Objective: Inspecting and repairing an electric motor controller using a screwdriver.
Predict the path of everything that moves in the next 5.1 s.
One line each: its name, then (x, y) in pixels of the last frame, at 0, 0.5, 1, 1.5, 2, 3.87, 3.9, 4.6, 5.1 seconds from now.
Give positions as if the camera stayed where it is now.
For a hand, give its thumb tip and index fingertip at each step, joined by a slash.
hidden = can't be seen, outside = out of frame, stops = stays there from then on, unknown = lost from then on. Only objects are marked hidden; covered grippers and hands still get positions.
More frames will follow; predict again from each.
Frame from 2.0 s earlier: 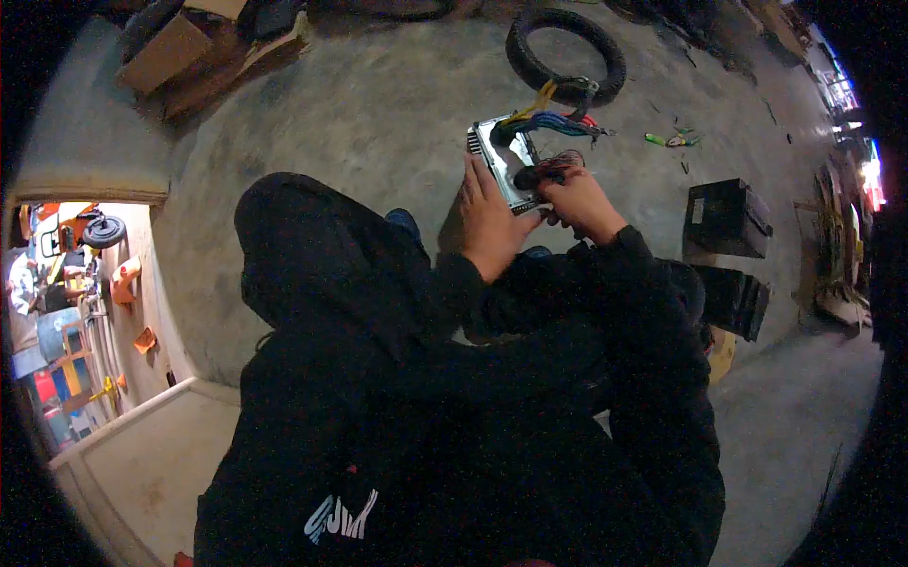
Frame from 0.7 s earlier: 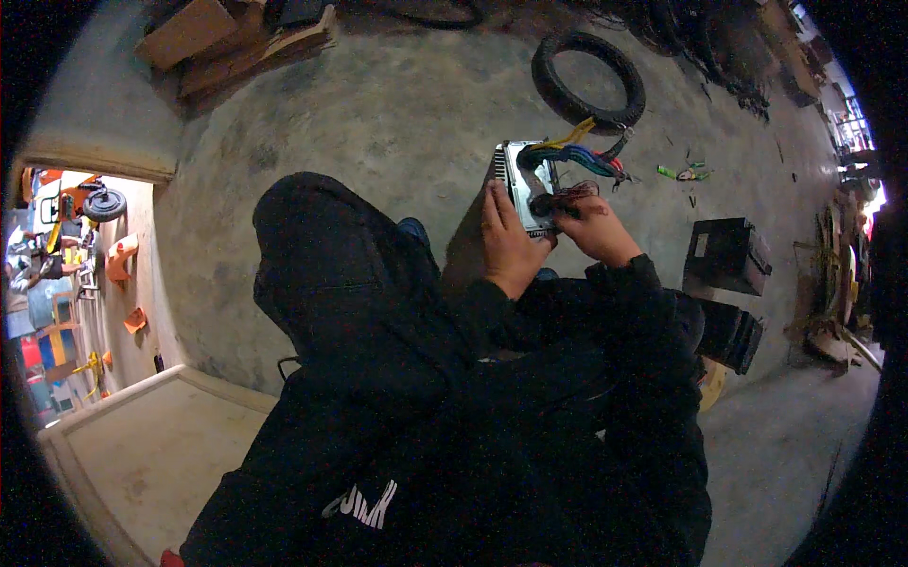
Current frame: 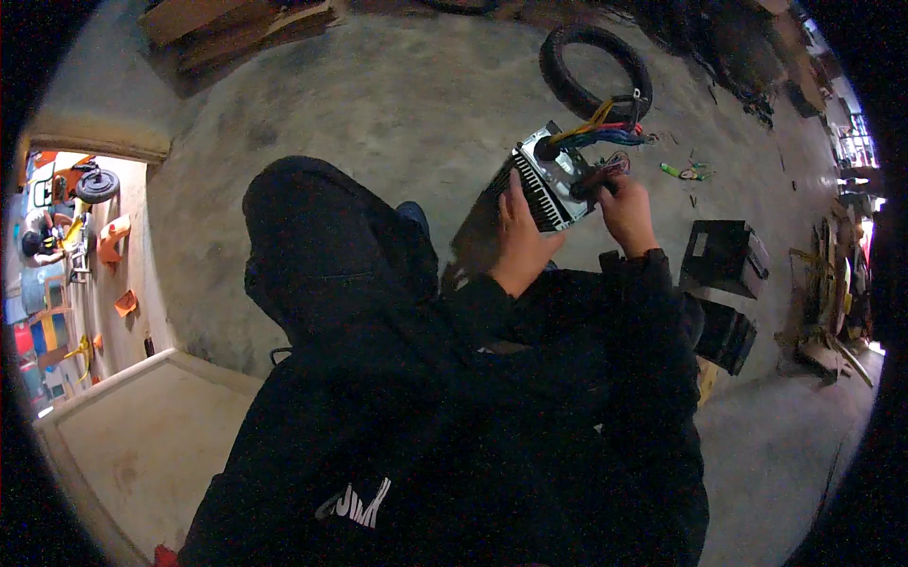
left hand: (562, 234)/(510, 170) (515, 184)/(517, 101) (513, 188)/(527, 124) (517, 185)/(520, 117) (518, 183)/(528, 123) (517, 182)/(520, 124) (518, 183)/(521, 123) (523, 188)/(522, 119) (524, 186)/(522, 118)
right hand: (596, 188)/(592, 178) (593, 173)/(592, 161) (591, 180)/(593, 152) (572, 209)/(600, 138) (576, 205)/(598, 161) (576, 197)/(595, 153) (575, 197)/(595, 153) (575, 203)/(600, 147) (574, 200)/(596, 144)

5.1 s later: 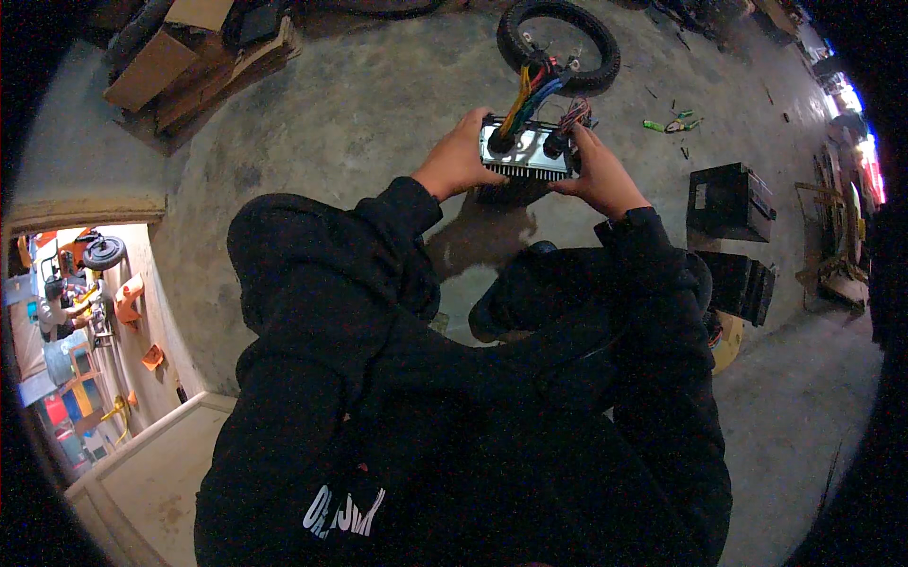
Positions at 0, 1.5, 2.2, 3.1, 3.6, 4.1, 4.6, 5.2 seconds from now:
left hand: (504, 180)/(488, 112) (489, 155)/(477, 156) (476, 165)/(470, 162) (485, 162)/(468, 163) (489, 152)/(474, 126) (485, 164)/(471, 161) (477, 165)/(468, 160) (468, 167)/(465, 164)

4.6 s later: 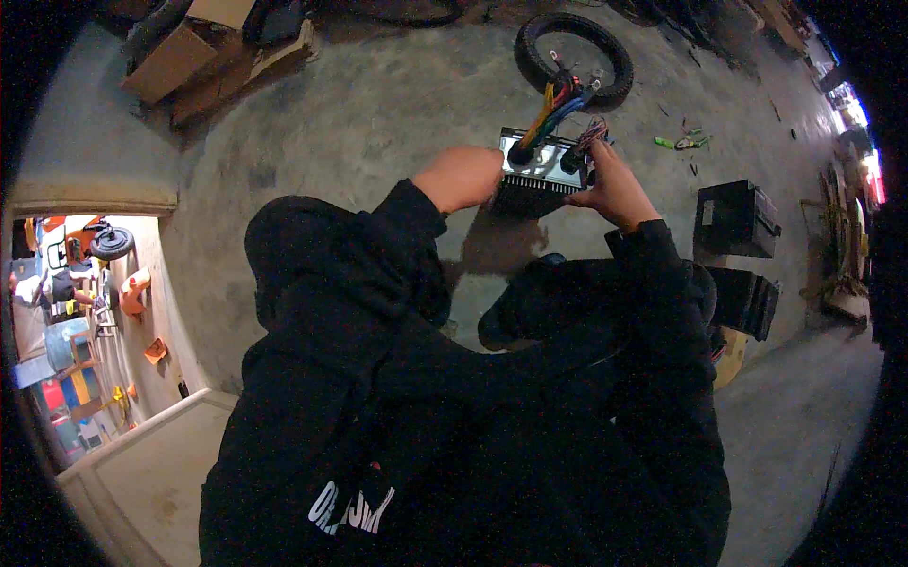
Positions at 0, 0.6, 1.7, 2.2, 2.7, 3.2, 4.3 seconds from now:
left hand: (495, 175)/(486, 170) (487, 177)/(484, 174) (511, 124)/(509, 128) (509, 140)/(505, 136) (506, 137)/(495, 135) (510, 137)/(515, 125) (526, 163)/(540, 139)

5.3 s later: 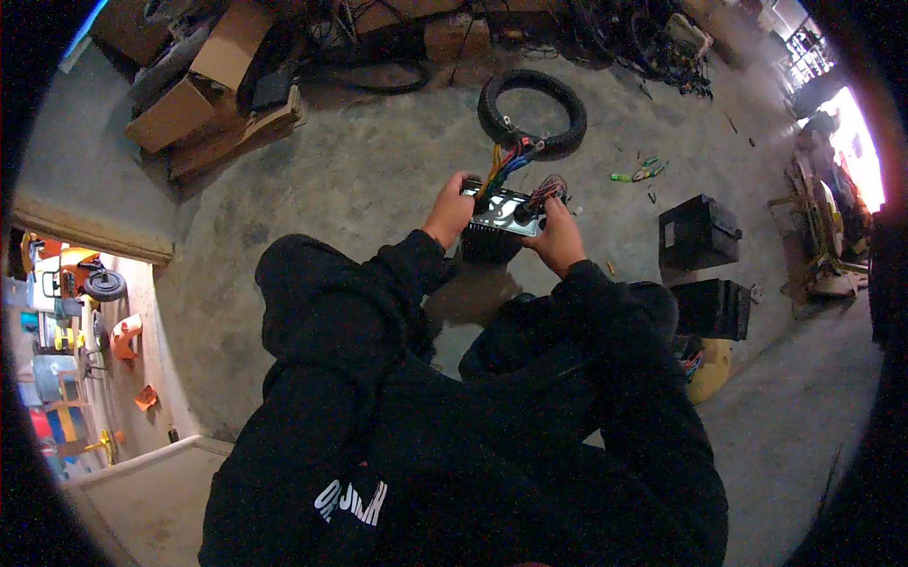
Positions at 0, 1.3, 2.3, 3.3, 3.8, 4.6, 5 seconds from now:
dark-handled screwdriver: hidden hidden (539, 181) (553, 184) (549, 187) (512, 166) (506, 172)
left hand: (474, 198)/(479, 181) (453, 179)/(478, 182) (498, 232)/(479, 191) (499, 224)/(477, 190) (498, 224)/(474, 183) (449, 233)/(447, 217) (461, 228)/(460, 214)
right hand: (520, 239)/(535, 202) (514, 236)/(538, 201) (533, 195)/(533, 175) (535, 182)/(540, 182) (535, 185)/(536, 177) (490, 166)/(507, 144) (487, 176)/(501, 150)

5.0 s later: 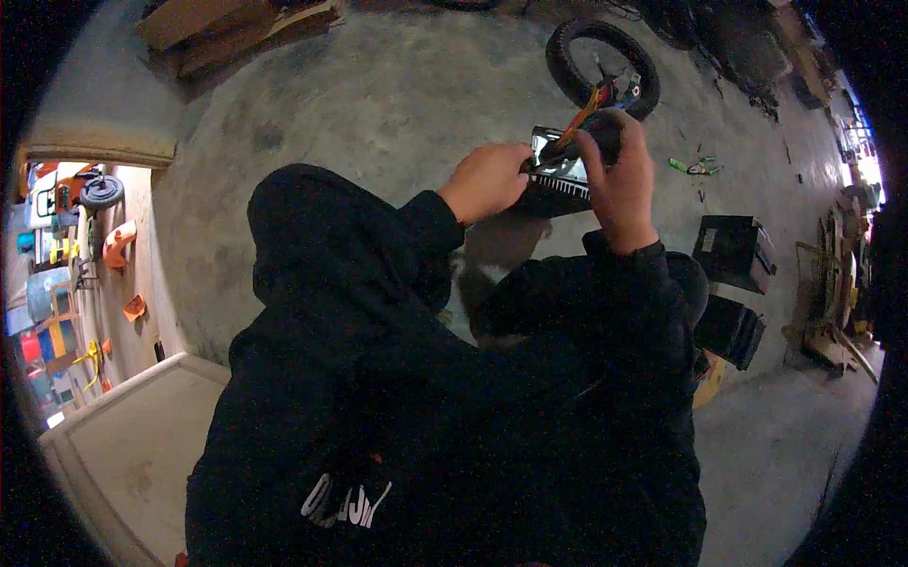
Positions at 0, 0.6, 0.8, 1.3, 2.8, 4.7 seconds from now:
dark-handled screwdriver: (602, 139) (569, 130) (622, 128) (669, 156) (604, 177) (598, 169)
left hand: (523, 179)/(524, 162) (535, 177)/(534, 162) (532, 174)/(528, 161) (529, 172)/(527, 168) (517, 177)/(511, 178) (526, 168)/(508, 174)
right hand: (580, 135)/(602, 111) (551, 144)/(548, 93) (592, 127)/(613, 92) (657, 148)/(664, 141) (590, 174)/(610, 177) (584, 173)/(602, 180)

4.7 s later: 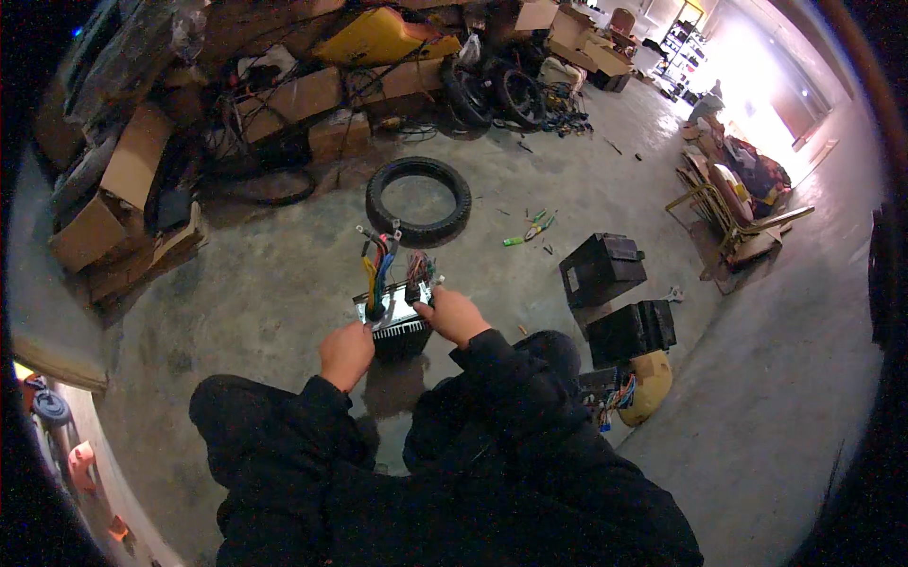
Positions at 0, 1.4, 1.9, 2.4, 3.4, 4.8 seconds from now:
finned metal motor controller with colored wires: (396, 318) (405, 314) (407, 311) (408, 312) (399, 314) (355, 281)
dark-handled screwdriver: (426, 295) (428, 298) (431, 298) (433, 300) (435, 305) (450, 271)
left hand: (368, 327)/(359, 337) (386, 336)/(380, 288) (389, 333)/(382, 286) (397, 330)/(386, 283) (399, 340)/(356, 277) (364, 339)/(295, 257)
right hand: (415, 305)/(435, 300) (426, 329)/(426, 276) (425, 328)/(432, 283) (425, 326)/(433, 282) (424, 331)/(434, 267) (417, 330)/(429, 225)

